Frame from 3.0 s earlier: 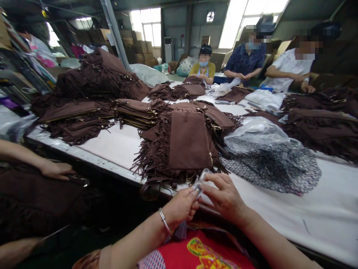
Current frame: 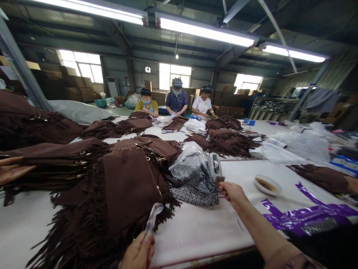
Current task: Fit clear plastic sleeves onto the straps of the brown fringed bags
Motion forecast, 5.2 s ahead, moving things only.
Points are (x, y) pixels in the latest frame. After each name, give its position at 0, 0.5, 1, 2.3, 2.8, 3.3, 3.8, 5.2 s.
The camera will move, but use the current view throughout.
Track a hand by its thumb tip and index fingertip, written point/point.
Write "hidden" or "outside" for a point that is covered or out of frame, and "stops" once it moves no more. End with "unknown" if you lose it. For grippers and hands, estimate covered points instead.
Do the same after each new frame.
brown fringed bag: (128, 185) (128, 185) (128, 185) (128, 185) (128, 185) (128, 185) (128, 187) (128, 199)
long clear plastic sleeve: (152, 220) (152, 230) (148, 245) (144, 267) (145, 257) (142, 256) (142, 254) hidden
left hand: (153, 233)/(154, 246) (148, 245)/(152, 259) (138, 263)/(143, 262) (149, 249)/(152, 267) (148, 256)/outside (145, 265)/outside (141, 222)/(150, 197) (159, 227)/(161, 229)
right hand: (220, 181)/(220, 188) (196, 224)/(194, 224) (144, 249)/(153, 266) (152, 248)/(156, 261) (149, 245)/(147, 250) (166, 216)/(163, 216) (160, 204)/(157, 204) (186, 191)/(182, 193)

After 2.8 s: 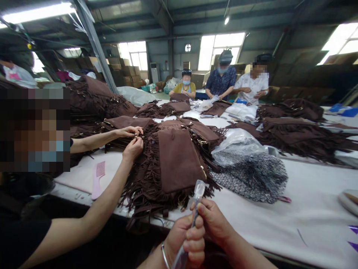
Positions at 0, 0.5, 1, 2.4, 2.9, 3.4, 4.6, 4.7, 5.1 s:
small clear plastic sleeve: hidden hidden hidden hidden hidden (240, 148) (218, 226) (218, 227) (218, 235)
left hand: (198, 214)/(197, 225) (193, 219)/(190, 232) (188, 187)/(196, 170) (204, 196)/(204, 199) unknown
right hand: (198, 205)/(194, 209) (209, 190)/(206, 189) (204, 178)/(201, 178) (234, 175)/(228, 176) (221, 145)/(223, 143) (235, 152)/(234, 156) (221, 223)/(227, 235) (221, 224)/(228, 237) (222, 237)/(227, 250)

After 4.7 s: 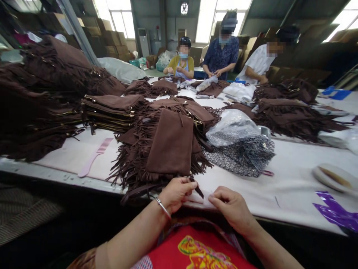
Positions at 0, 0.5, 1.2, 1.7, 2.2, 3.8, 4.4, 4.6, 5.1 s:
brown fringed bag: (169, 143) (169, 143) (168, 144) (169, 145) (168, 145) (164, 148) (164, 149) (164, 149) (164, 152)
small clear plastic sleeve: (208, 200) (207, 205) (204, 204) (203, 204) (200, 192) (184, 199) (184, 199) (182, 201) (175, 195)
left hand: (201, 184)/(194, 188) (199, 185)/(197, 185) (200, 185)/(198, 186) (201, 183)/(203, 186) (192, 184)/(192, 181) (177, 187)/(176, 188) (180, 185)/(179, 191) (180, 185)/(179, 191) (174, 193)/(175, 202)
right hand: (210, 197)/(216, 207) (210, 207)/(214, 217) (208, 205)/(212, 215) (205, 199)/(207, 207) (196, 181)/(197, 188) (180, 186)/(180, 186) (178, 181)/(180, 184) (181, 183)/(183, 189) (180, 194)/(175, 195)

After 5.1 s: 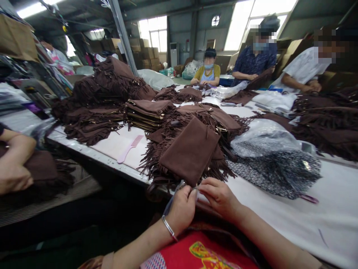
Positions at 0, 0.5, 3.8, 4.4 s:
small clear plastic sleeve: (196, 193) (197, 194) (194, 182) (195, 188)
left hand: (196, 191)/(195, 200) (195, 196)/(197, 202) (195, 182)/(195, 191) (192, 189)/(194, 195)
right hand: (202, 193)/(197, 193) (202, 196)/(197, 194) (242, 206)/(243, 213) (196, 185)/(198, 192)

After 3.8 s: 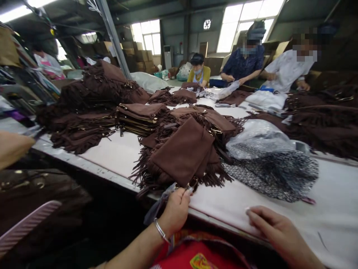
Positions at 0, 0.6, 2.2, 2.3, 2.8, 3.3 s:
brown fringed bag: (182, 152) (183, 155) (184, 161) (185, 162) (182, 163) (182, 164)
small clear plastic sleeve: (190, 191) (191, 197) (194, 204) (195, 206) (198, 206) (195, 207)
left hand: (191, 191)/(191, 201) (188, 199)/(191, 205) (199, 205)/(197, 219) (199, 206)/(197, 220) (197, 209)/(200, 218) (199, 211)/(200, 225)
right hand: (242, 216)/(243, 223) (192, 194)/(195, 202) (195, 200)/(197, 210) (194, 200)/(197, 210) (196, 196)/(194, 203) (200, 205)/(197, 213)

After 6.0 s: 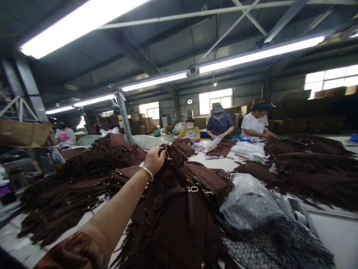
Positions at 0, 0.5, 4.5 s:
brown fringed bag: (171, 170) (165, 226) (179, 194)
left hand: (164, 151)/(164, 152) (161, 173)/(165, 168) outside

